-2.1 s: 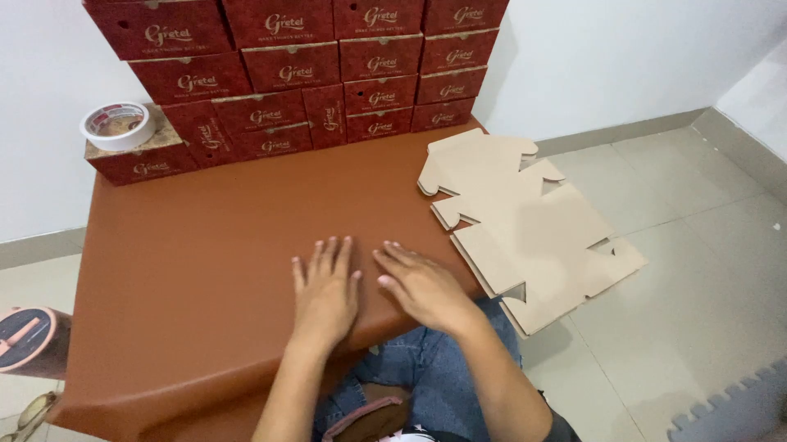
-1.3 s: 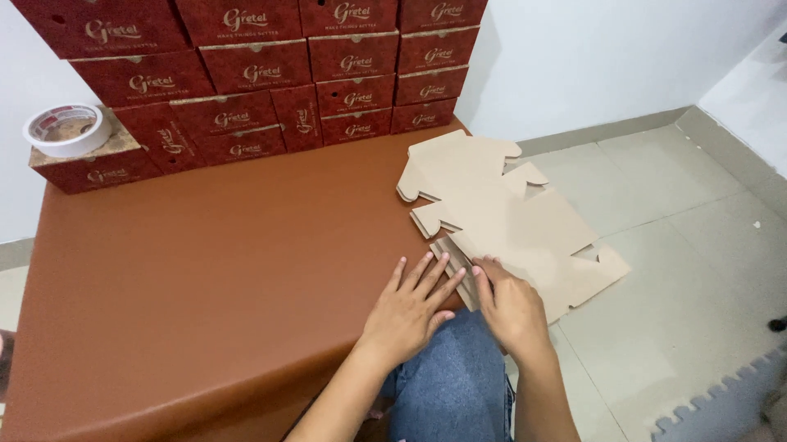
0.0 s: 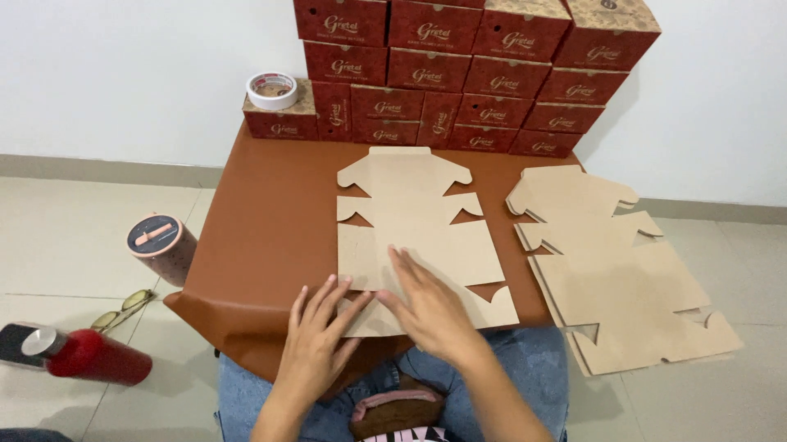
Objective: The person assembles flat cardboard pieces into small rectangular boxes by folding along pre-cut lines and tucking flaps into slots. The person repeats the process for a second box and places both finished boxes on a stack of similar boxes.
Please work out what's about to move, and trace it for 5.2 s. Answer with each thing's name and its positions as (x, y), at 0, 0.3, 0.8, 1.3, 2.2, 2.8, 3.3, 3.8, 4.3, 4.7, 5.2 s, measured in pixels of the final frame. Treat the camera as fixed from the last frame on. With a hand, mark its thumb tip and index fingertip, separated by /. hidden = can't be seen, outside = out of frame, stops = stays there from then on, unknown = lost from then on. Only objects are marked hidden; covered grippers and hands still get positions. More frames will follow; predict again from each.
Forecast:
red and tan cardboard box blank: (416, 239) (407, 240) (411, 223) (417, 222) (406, 257) (405, 240) (409, 242) (405, 243) (409, 243) (406, 247) (409, 218)
left hand: (357, 340)/(368, 291) (351, 319)/(364, 303) (358, 270)/(344, 228) (363, 281)/(373, 250) (316, 327)/(356, 300) (352, 251)/(333, 235) (357, 256)/(358, 225) (361, 254)/(355, 225) (354, 255)/(353, 226) (356, 251)/(334, 193) (331, 228)/(344, 214)
right hand: (379, 290)/(392, 250) (468, 325)/(447, 293) (455, 272)/(458, 247) (366, 314)/(374, 274) (512, 337)/(472, 297) (467, 266)/(488, 233) (347, 285)/(365, 251) (440, 253)/(455, 227) (361, 280)/(362, 240) (459, 256)/(466, 212) (488, 229)/(454, 210)

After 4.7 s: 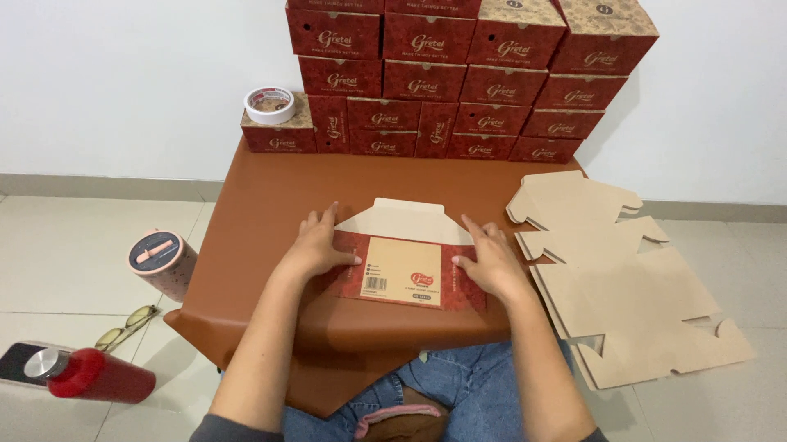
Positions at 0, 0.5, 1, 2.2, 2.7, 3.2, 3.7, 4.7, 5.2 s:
red and tan cardboard box blank: (406, 258) (405, 231) (398, 275) (404, 259) (399, 255) (374, 249) (358, 263) (389, 259) (383, 259)
left hand: (356, 264)/(333, 206) (329, 242)/(341, 228) (343, 286)/(351, 279) (339, 255)/(344, 240) (354, 247)/(339, 223) (305, 253)/(305, 248) (258, 286)/(239, 281) (348, 290)/(341, 256) (352, 212)/(339, 187)
right hand: (460, 265)/(466, 220) (486, 237)/(451, 221) (477, 289)/(456, 281) (381, 273)/(395, 241) (448, 250)/(455, 218) (371, 288)/(370, 273) (456, 296)/(457, 288) (367, 311)/(371, 272) (372, 308)/(375, 271)

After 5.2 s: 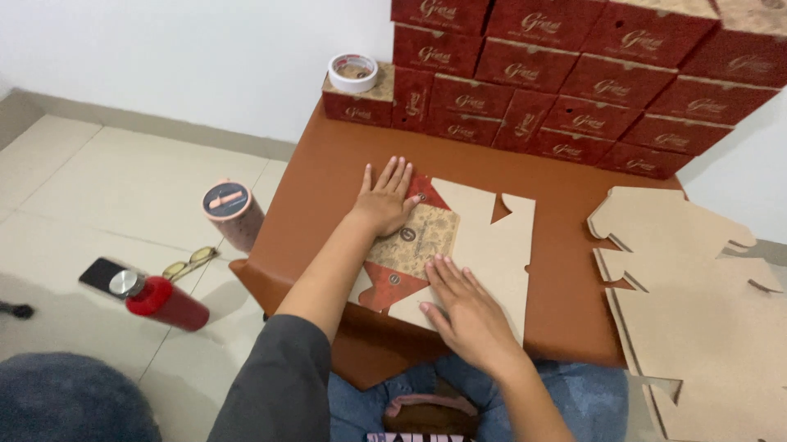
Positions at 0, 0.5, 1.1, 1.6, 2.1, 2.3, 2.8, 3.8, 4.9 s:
red and tan cardboard box blank: (440, 252) (445, 253) (461, 258) (433, 241) (435, 244) (444, 244) (445, 245) (442, 237) (439, 238)
left hand: (416, 196)/(407, 167) (395, 308)/(377, 258) (420, 282)/(388, 248) (335, 271)/(315, 276) (465, 322)/(471, 282) (477, 324)/(480, 281) (499, 323)/(503, 290) (409, 287)/(413, 271) (462, 314)/(449, 265)
right hand: (423, 303)/(432, 264) (426, 311)/(429, 268) (469, 339)/(455, 308) (509, 273)/(514, 271) (521, 293)/(537, 276) (528, 341)/(554, 306) (540, 295)/(554, 268) (472, 322)/(488, 285) (491, 325)/(507, 286)

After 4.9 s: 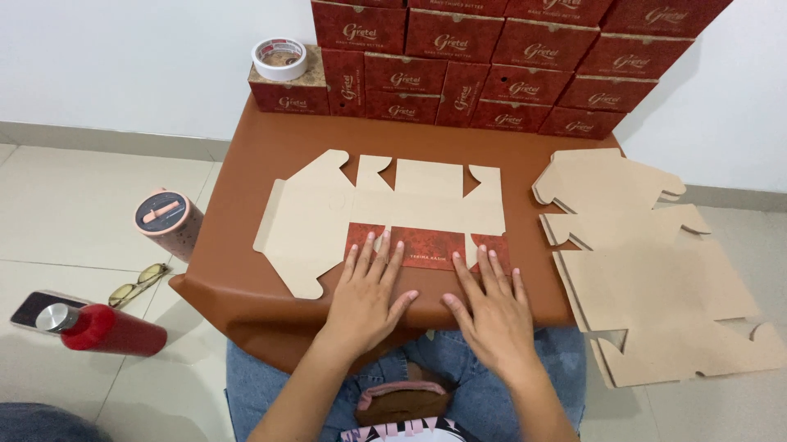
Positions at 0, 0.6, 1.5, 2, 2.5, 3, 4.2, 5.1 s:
left hand: (416, 290)/(397, 243) (366, 262)/(344, 228) (396, 274)/(351, 206) (392, 272)/(352, 211) (390, 274)/(360, 209) (390, 272)/(392, 241) (390, 270)/(393, 239) (417, 249)/(377, 208)
right hand: (445, 296)/(457, 256) (368, 361)/(366, 314) (429, 329)/(432, 280) (462, 306)/(463, 266) (471, 294)/(429, 250) (415, 250)/(402, 224) (378, 198)/(381, 175) (473, 313)/(483, 288)

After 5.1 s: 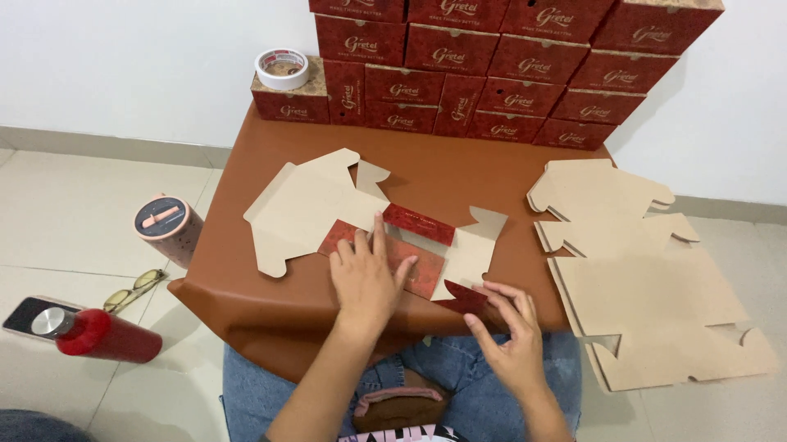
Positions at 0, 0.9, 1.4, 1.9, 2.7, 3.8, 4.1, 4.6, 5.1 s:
red and tan cardboard box blank: (379, 233) (371, 227) (364, 228) (364, 227) (404, 219) (414, 216) (413, 216) (415, 218) (403, 217)
left hand: (414, 253)/(374, 212) (391, 270)/(385, 276) (387, 267)/(387, 275) (378, 269)/(384, 258) (373, 290)/(370, 269) (384, 286)/(380, 284) (389, 277)/(389, 270) (372, 269)/(369, 270) (368, 268)/(365, 270)
right hand: (468, 316)/(477, 292) (465, 283)/(467, 278) (446, 281)/(442, 275) (495, 223)/(477, 197) (417, 308)/(398, 279) (422, 268)/(421, 268) (428, 267)/(419, 265) (477, 254)/(468, 230) (440, 251)/(437, 246)

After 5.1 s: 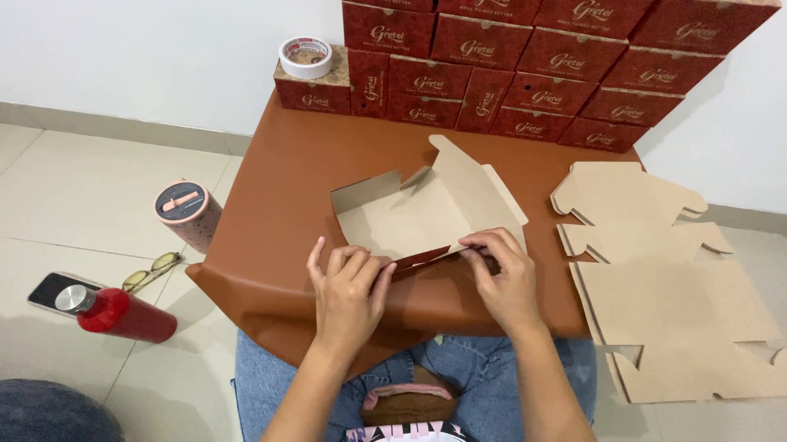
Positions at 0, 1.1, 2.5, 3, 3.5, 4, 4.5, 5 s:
red and tan cardboard box blank: (428, 215) (427, 208) (397, 220) (390, 219) (392, 217) (391, 210) (384, 219) (411, 210)
left hand: (390, 264)/(387, 266) (387, 266)/(386, 266) (326, 224)/(333, 225) (375, 256)/(375, 252) (390, 259)/(400, 250) (388, 264)/(398, 263) (419, 317)/(409, 273) (389, 270)/(376, 251)
right hand: (463, 251)/(461, 246) (424, 257)/(411, 262) (420, 287)/(424, 289) (415, 279)/(426, 289) (407, 285)/(421, 292) (407, 288)/(410, 289) (475, 255)/(467, 223) (467, 278)/(464, 260)

